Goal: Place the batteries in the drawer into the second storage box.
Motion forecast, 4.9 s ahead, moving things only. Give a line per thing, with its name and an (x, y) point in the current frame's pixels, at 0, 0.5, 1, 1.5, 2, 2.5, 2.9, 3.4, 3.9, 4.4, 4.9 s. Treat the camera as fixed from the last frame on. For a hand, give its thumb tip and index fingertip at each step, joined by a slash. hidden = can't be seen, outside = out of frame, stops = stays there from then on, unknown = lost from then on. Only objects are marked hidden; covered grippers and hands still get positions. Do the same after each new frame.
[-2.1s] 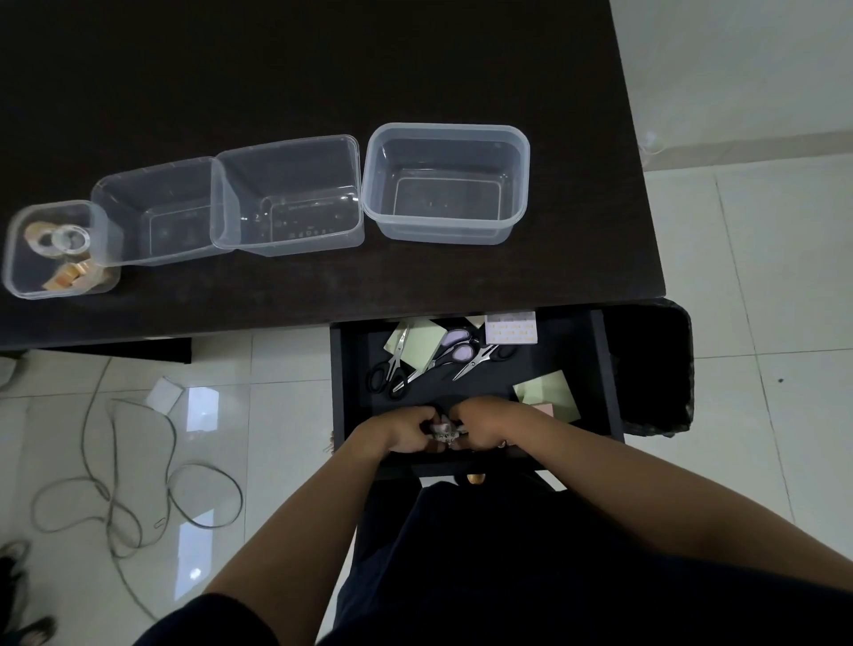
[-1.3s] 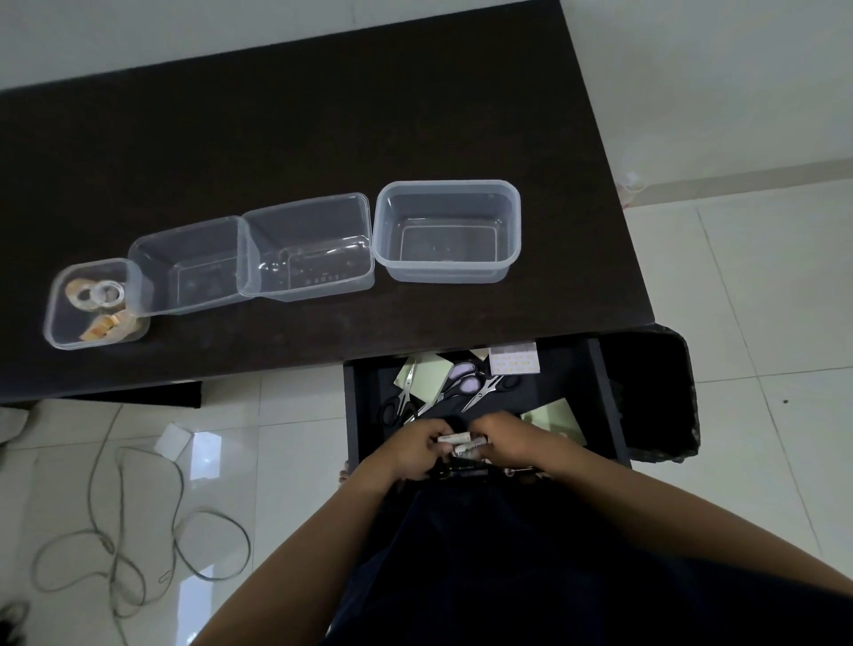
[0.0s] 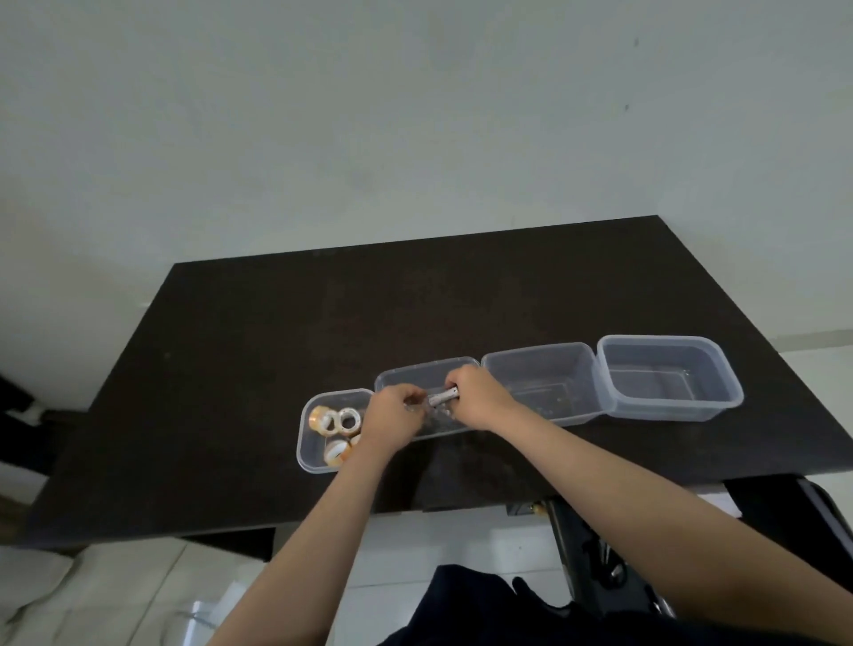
first bunch of batteries: (437, 398) (439, 412) (435, 418) stops
second bunch of batteries: hidden hidden (721, 618) (714, 603) (704, 611) (720, 604) (732, 599) stops
small black-handled scissors: (608, 562) (608, 562) (608, 562) (608, 562) (608, 562) (608, 562) (608, 562) (599, 547) (579, 522) (585, 531) (592, 541)
large black-handled scissors: (668, 533) (668, 533) (668, 533) (668, 533) (668, 533) (668, 533) (668, 533) (680, 530) (646, 511) stops
black-handled scissors: (694, 534) (694, 534) (694, 534) (694, 534) (694, 534) (694, 534) (694, 534) (687, 544) (697, 551) (707, 569) (694, 568)
green sticky note pad: (619, 520) (619, 520) (619, 520) (619, 520) (619, 520) (619, 520) (619, 520) (617, 514) (597, 507) (586, 508) (588, 513)
green sticky note pad: hidden hidden hidden hidden (763, 568) (774, 584) (757, 536) (767, 512) (764, 514) (747, 516) (753, 532)
pink sticky note pad: (773, 603) (773, 603) (773, 603) (773, 603) (750, 602) (766, 609) (729, 507) (741, 505) (744, 503) (756, 506) (748, 509)
purple sticky note pad: (671, 521) (671, 521) (671, 521) (671, 521) (671, 521) (671, 521) (671, 521) (676, 524) (654, 525) (648, 530) (648, 530)
pale purple sticky note pad: (720, 503) (720, 503) (720, 503) (720, 503) (720, 503) (720, 503) (720, 503) (704, 503) (711, 517) (724, 508) (724, 533)
left hand: (425, 408)/(425, 394) (443, 421)/(445, 408) (571, 494)/(567, 479) (697, 615)/(674, 580) (701, 628)/(665, 592) (699, 629)/(669, 602) (699, 629)/(666, 600) (686, 560)/(658, 494) (629, 527)/(625, 503) (641, 547)/(607, 505) (648, 617)/(632, 609)
right hand: (450, 404)/(444, 402) (471, 406)/(462, 403) (595, 471)/(593, 467) (747, 584)/(729, 566) (780, 634)/(729, 558) (783, 615)/(766, 585) (745, 508)/(737, 486) (720, 561)/(679, 507) (734, 570)/(703, 533) (716, 556)/(706, 541) (713, 565)/(690, 555)

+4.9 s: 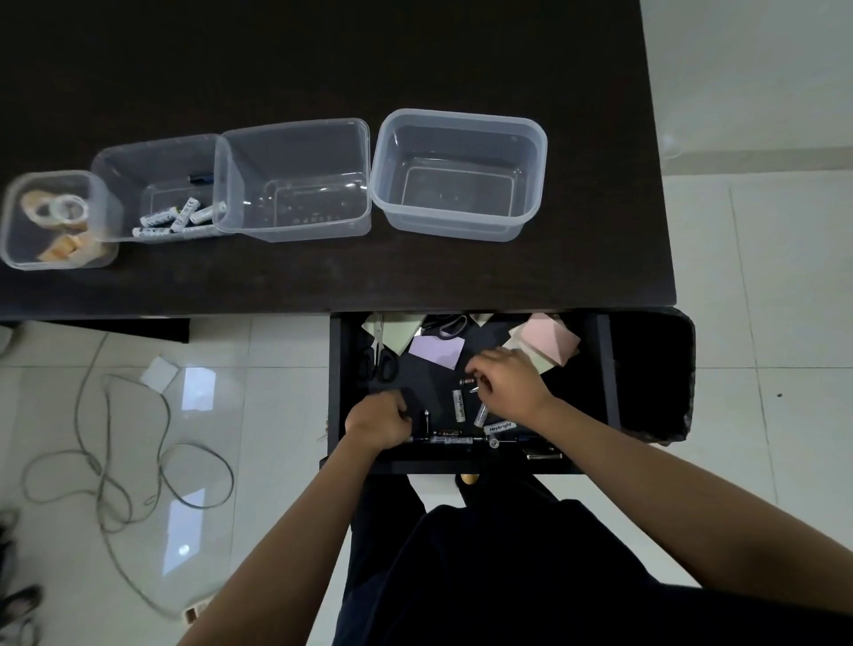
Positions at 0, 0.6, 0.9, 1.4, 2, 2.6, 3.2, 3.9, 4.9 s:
second bunch of batteries: (467, 414) (467, 414) (467, 414) (470, 421) (471, 427) (472, 433) (455, 405) (221, 244) (165, 201)
black-handled scissors: (471, 384) (504, 381) stops
left hand: (406, 418)/(403, 410) (407, 429)/(411, 415) (411, 432)/(421, 413) (455, 438)/(462, 411) (458, 441)/(461, 438) (462, 443)/(463, 437) (440, 418)/(443, 415) (184, 242)/(192, 242) (141, 222)/(147, 209)
right hand: (486, 383)/(471, 373) (540, 428)/(539, 425) (538, 426)/(533, 429) (495, 439)/(478, 415) (487, 439)/(479, 429) (484, 442)/(483, 434) (482, 412)/(479, 405) (237, 264)/(240, 249) (177, 241)/(175, 227)

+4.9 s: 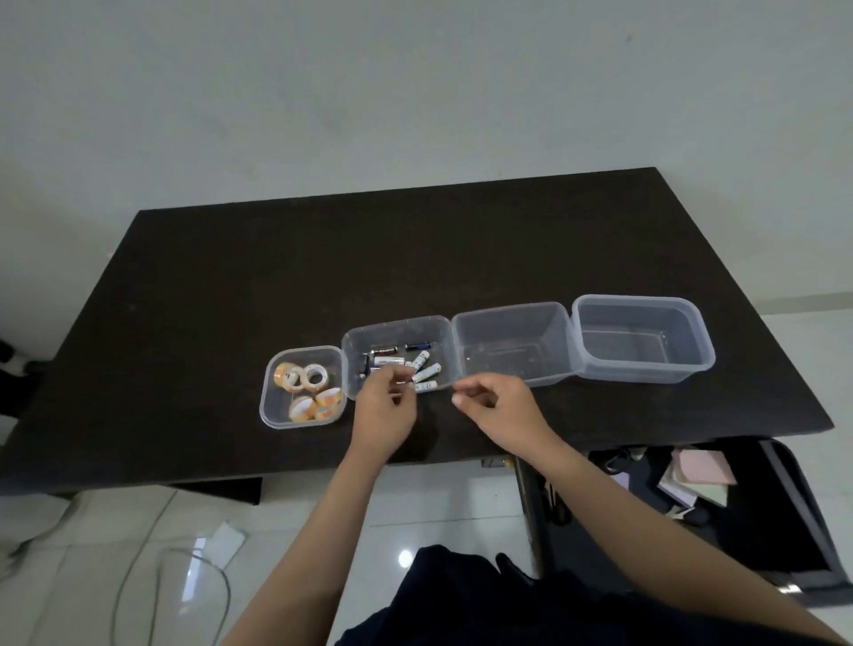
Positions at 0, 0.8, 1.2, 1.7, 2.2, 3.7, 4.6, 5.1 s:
third bunch of batteries: (763, 572) (763, 572) (754, 566) (740, 561) (740, 569) (718, 578) (704, 577) (695, 576)
left hand: (409, 384)/(414, 374) (663, 572)/(643, 561) (666, 576)/(641, 563) (665, 573)/(652, 555) (675, 585)/(670, 574) (673, 585)/(671, 578) (665, 580)/(662, 568) (663, 575)/(659, 563)
right hand: (455, 398)/(451, 387) (726, 546)/(732, 554) (727, 568)/(724, 578) (702, 566)/(662, 548) (709, 577)/(701, 581) (712, 592)/(708, 581) (737, 575)/(715, 573) (728, 585)/(705, 575)

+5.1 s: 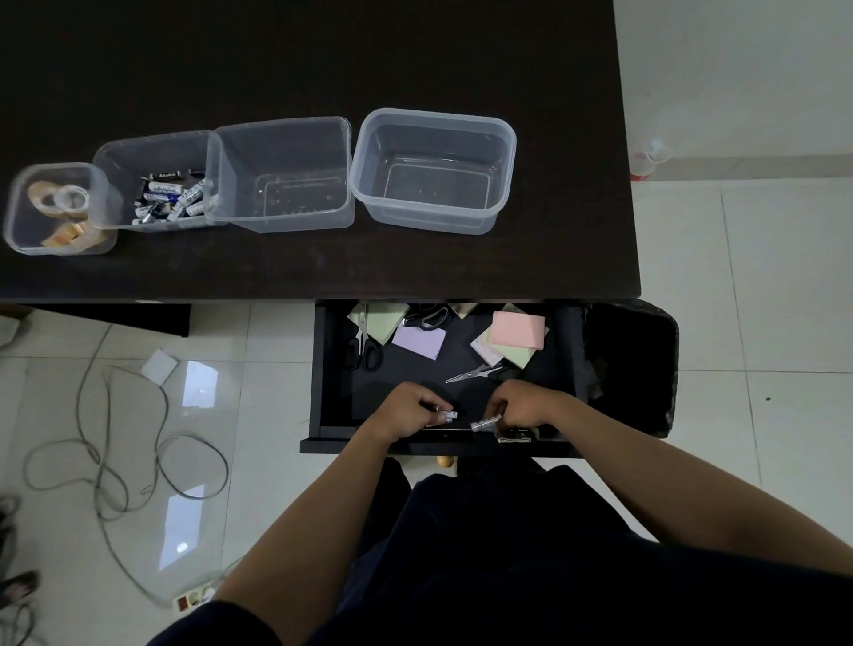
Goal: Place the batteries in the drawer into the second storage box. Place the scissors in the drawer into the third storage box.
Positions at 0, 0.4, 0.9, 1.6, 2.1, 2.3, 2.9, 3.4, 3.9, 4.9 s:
third bunch of batteries: (467, 421) (468, 417) (411, 357) (172, 177) (177, 184) (171, 189) stops
small black-handled scissors: (364, 344) (364, 344) (364, 344) (364, 344) (364, 344) (364, 344) (360, 341) (358, 338) (385, 361) (382, 370)
large black-handled scissors: (428, 317) (428, 317) (428, 317) (428, 317) (428, 317) (428, 317) (428, 317) (428, 317) (443, 390) (441, 399)
black-handled scissors: (482, 372) (482, 372) (482, 372) (482, 372) (482, 372) (482, 372) (482, 372) (482, 372) (448, 416) (454, 416)
green sticky note pad: (378, 320) (378, 320) (378, 320) (378, 320) (378, 320) (378, 320) (378, 320) (384, 319) (414, 373) (401, 349)
green sticky note pad: (514, 352) (514, 352) (514, 352) (514, 352) (514, 352) (514, 352) (514, 352) (493, 333) (484, 388) hidden
pink sticky note pad: (517, 330) (517, 330) (517, 330) (517, 330) (517, 330) (517, 330) (517, 330) (521, 321) (474, 395) (498, 406)
purple sticky note pad: (418, 341) (418, 341) (418, 341) (418, 341) (418, 341) (418, 341) (418, 341) (418, 341) (443, 398) (435, 381)
left hand: (441, 418)/(446, 408) (442, 417)/(447, 408) (377, 361)/(383, 350) (114, 173)/(123, 161) (133, 193)/(135, 165) (132, 210)/(134, 188) (338, 345)/(349, 333) (414, 349)/(397, 307) (419, 398)/(423, 363) (366, 394)/(384, 375)
right hand: (498, 430)/(487, 421) (503, 426)/(486, 416) (426, 372)/(421, 355) (137, 185)/(141, 160) (149, 164)/(164, 127) (152, 171)/(161, 142) (395, 355)/(406, 342) (469, 346)/(488, 297) (453, 414)/(458, 368) (446, 409)/(449, 383)

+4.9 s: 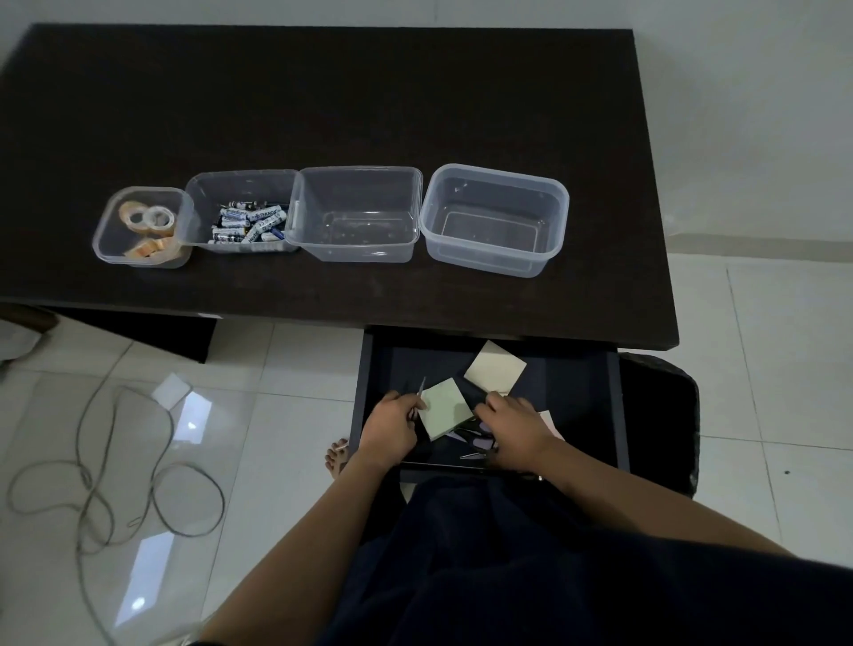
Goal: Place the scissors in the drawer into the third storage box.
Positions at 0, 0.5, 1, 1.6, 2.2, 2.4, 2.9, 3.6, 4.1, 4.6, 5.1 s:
small black-handled scissors: (416, 404) (414, 403) (413, 401) (407, 409) (398, 381) (377, 340) (344, 225) (372, 226) (354, 222) stops
large black-handled scissors: (477, 434) (480, 418) (490, 435) (476, 448) (466, 404) (451, 379) (423, 307) (418, 231) (372, 220) stops
black-handled scissors: (480, 456) (480, 456) (480, 456) (484, 456) (480, 409) (464, 385) (416, 352) (413, 295) (415, 237) (426, 222) (379, 239)
left hand: (403, 424)/(421, 407) (400, 421)/(417, 409) (399, 422)/(416, 410) (402, 425)/(412, 416) (390, 392)/(403, 384) (361, 351)/(375, 346) (337, 241)/(325, 216) (349, 207)/(358, 182) (323, 241)/(311, 164) stops
right hand: (481, 446)/(484, 419) (494, 437)/(481, 401) (506, 455)/(484, 425) (498, 446)/(484, 434) (481, 419)/(491, 411) (460, 398)/(475, 394) (407, 340)/(407, 322) (391, 268)/(397, 245) (358, 210)/(387, 206) (399, 195)/(400, 180) (353, 204)/(351, 189)

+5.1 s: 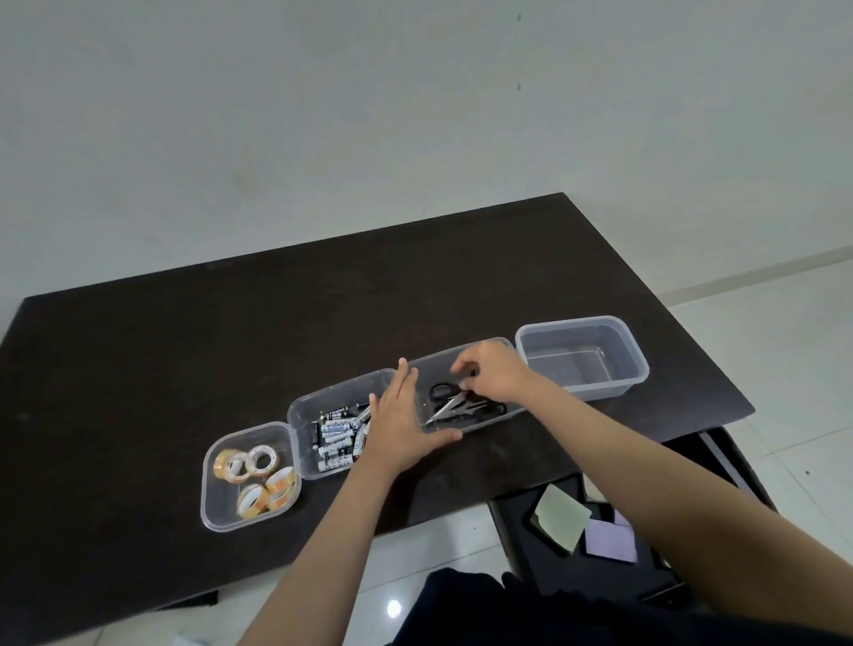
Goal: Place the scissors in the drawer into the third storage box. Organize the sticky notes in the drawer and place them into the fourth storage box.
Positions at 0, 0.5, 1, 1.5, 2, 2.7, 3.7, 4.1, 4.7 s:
green sticky note pad: (561, 517) (561, 517) (562, 514) (579, 539) (595, 551) (623, 525) (634, 513) (624, 520) (608, 550)
green sticky note pad: (672, 542) (672, 542) (666, 540) (668, 546) (676, 534) (626, 496) (630, 502) (618, 510) (596, 543)
left hand: (461, 429)/(413, 364) (517, 467)/(508, 434) (572, 536)/(553, 504) (585, 555)/(571, 526) (600, 559)/(591, 539) (630, 545)/(610, 503) (651, 537)/(624, 495) (633, 531)/(618, 508) (605, 563)/(594, 534)
right hand: (462, 384)/(452, 370) (557, 446)/(569, 436) (671, 538)/(657, 513) (674, 547)/(671, 522) (685, 525)/(699, 523) (671, 477)/(669, 484) (649, 520)/(656, 499) (642, 525)/(646, 512) (633, 517)/(610, 487)

